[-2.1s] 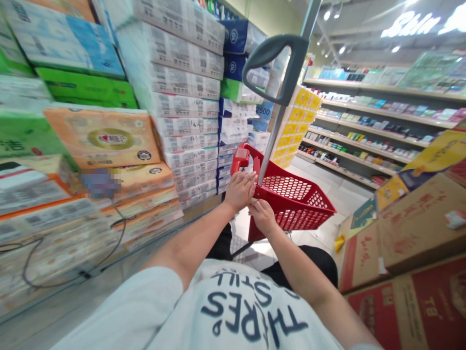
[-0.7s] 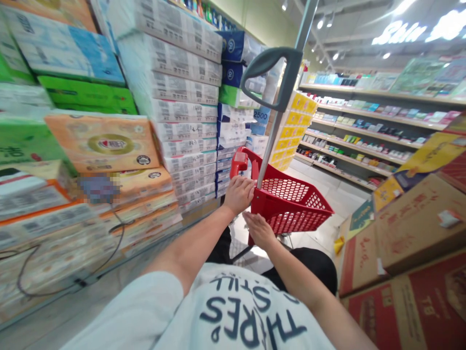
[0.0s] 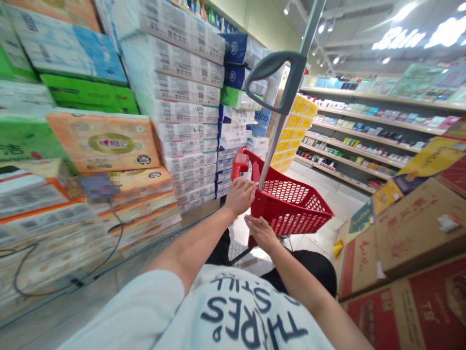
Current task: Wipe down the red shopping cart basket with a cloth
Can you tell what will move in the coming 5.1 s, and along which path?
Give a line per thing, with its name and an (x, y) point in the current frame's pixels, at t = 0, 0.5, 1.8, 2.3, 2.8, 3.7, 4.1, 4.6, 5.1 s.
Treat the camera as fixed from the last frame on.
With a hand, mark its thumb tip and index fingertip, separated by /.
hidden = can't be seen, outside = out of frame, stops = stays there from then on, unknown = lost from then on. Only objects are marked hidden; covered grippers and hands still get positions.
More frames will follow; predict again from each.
small grayish cloth: (252, 209) (258, 203) (255, 202) (258, 197) (258, 199) (261, 194) (262, 195) (265, 196) (273, 198)
left hand: (255, 192)/(259, 185) (255, 191)/(259, 184) (256, 194)/(258, 180) (254, 193)/(259, 179) (254, 192)/(258, 180) (253, 192)/(258, 179) (255, 203)/(261, 188) stops
right hand: (254, 228)/(244, 218) (262, 212)/(255, 200) (255, 208)/(259, 194) (256, 205)/(258, 191) (256, 204)/(257, 190) (263, 198)/(268, 183) (267, 199)/(264, 185) (269, 199)/(265, 186) (275, 201)/(271, 191)

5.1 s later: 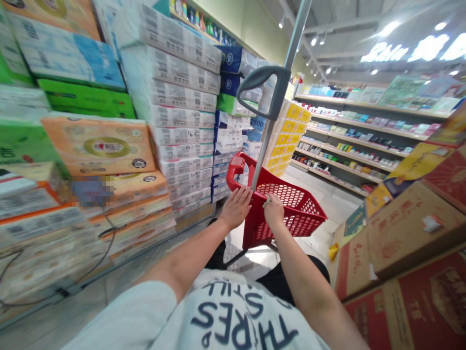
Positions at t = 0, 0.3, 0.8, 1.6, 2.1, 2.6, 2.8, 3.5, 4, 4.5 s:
red shopping cart: (275, 197) (277, 199) (276, 201) (276, 202) (279, 207) (280, 209) (280, 213) (275, 208) stops
small grayish cloth: (267, 200) (265, 202) (256, 202) (266, 207) (263, 204) (257, 202) (257, 203) (260, 207) (263, 209) (264, 211)
right hand: (269, 203)/(265, 194) (266, 204)/(264, 192) (263, 204)/(260, 191) (269, 210)/(267, 198) (266, 206)/(262, 197) (259, 204)/(256, 201) (260, 204)/(257, 203) (262, 208)/(260, 210) (267, 209)/(266, 200) (267, 210)/(264, 208)

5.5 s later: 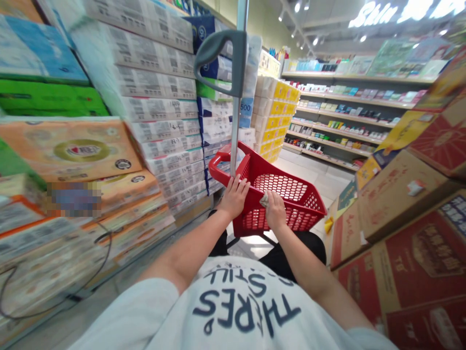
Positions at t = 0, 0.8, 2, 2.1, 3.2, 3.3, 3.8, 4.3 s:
small grayish cloth: (264, 200) (256, 198) (259, 199) (257, 197) (256, 196) (258, 197) stops
right hand: (269, 202)/(266, 192) (260, 199)/(256, 187) (262, 200)/(261, 188) (262, 201)/(260, 189) (261, 199)/(258, 188) (263, 198)/(260, 188) (267, 199)/(265, 189) (267, 200)/(266, 188)

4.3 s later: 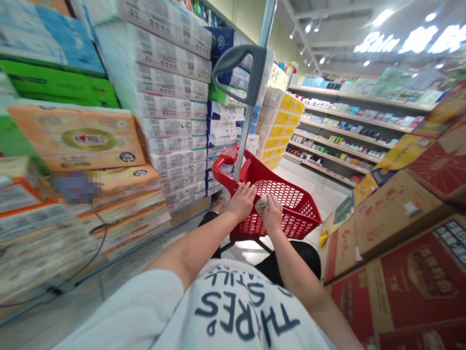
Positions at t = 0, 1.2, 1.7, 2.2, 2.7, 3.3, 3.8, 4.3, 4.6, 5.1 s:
small grayish cloth: (261, 205) (262, 204) (262, 205) (266, 205) (267, 200) (262, 201) (264, 200) (267, 201) (267, 199) (279, 206)
right hand: (268, 206)/(267, 194) (270, 206)/(270, 193) (271, 208)/(269, 196) (272, 206)/(272, 196) (275, 201)/(272, 192) (269, 206)/(264, 196) (268, 207)/(264, 196) (268, 205)/(266, 193) (269, 205)/(266, 193) (280, 207)/(276, 198)

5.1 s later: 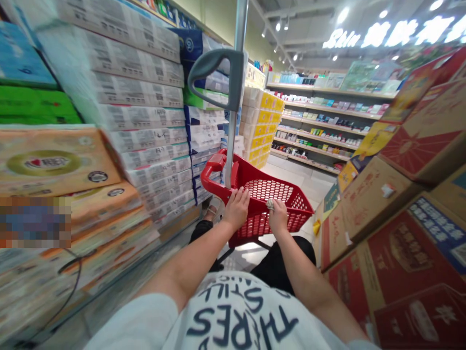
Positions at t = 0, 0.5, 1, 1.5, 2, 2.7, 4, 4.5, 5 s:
small grayish cloth: (270, 206) (264, 203) (265, 205) (277, 206) (261, 205) (266, 207) (279, 212) (260, 204) (262, 194)
right hand: (271, 207)/(266, 198) (268, 208)/(265, 198) (270, 210)/(264, 199) (278, 208)/(273, 203) (268, 207)/(262, 201) (272, 208)/(267, 202) (282, 211)/(278, 209) (263, 206)/(258, 199) (264, 200)/(260, 190)

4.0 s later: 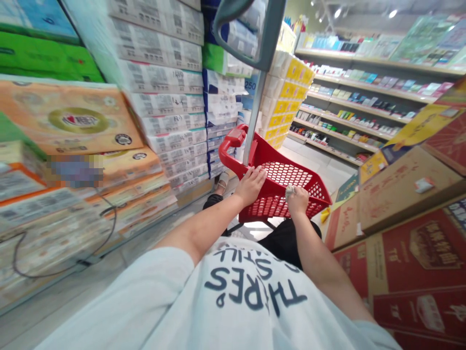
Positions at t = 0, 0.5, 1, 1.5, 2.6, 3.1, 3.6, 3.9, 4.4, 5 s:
small grayish cloth: (290, 193) (272, 183) (276, 172) (264, 177) (266, 179) (273, 181) (287, 188) (296, 187) (275, 188) (265, 197)
right hand: (293, 192)/(290, 190) (275, 185)/(271, 177) (278, 179)/(274, 168) (268, 185)/(266, 171) (270, 184)/(267, 174) (274, 185)/(270, 175) (293, 192)/(287, 184) (298, 193)/(296, 182) (279, 189)/(273, 177) (266, 197)/(259, 193)

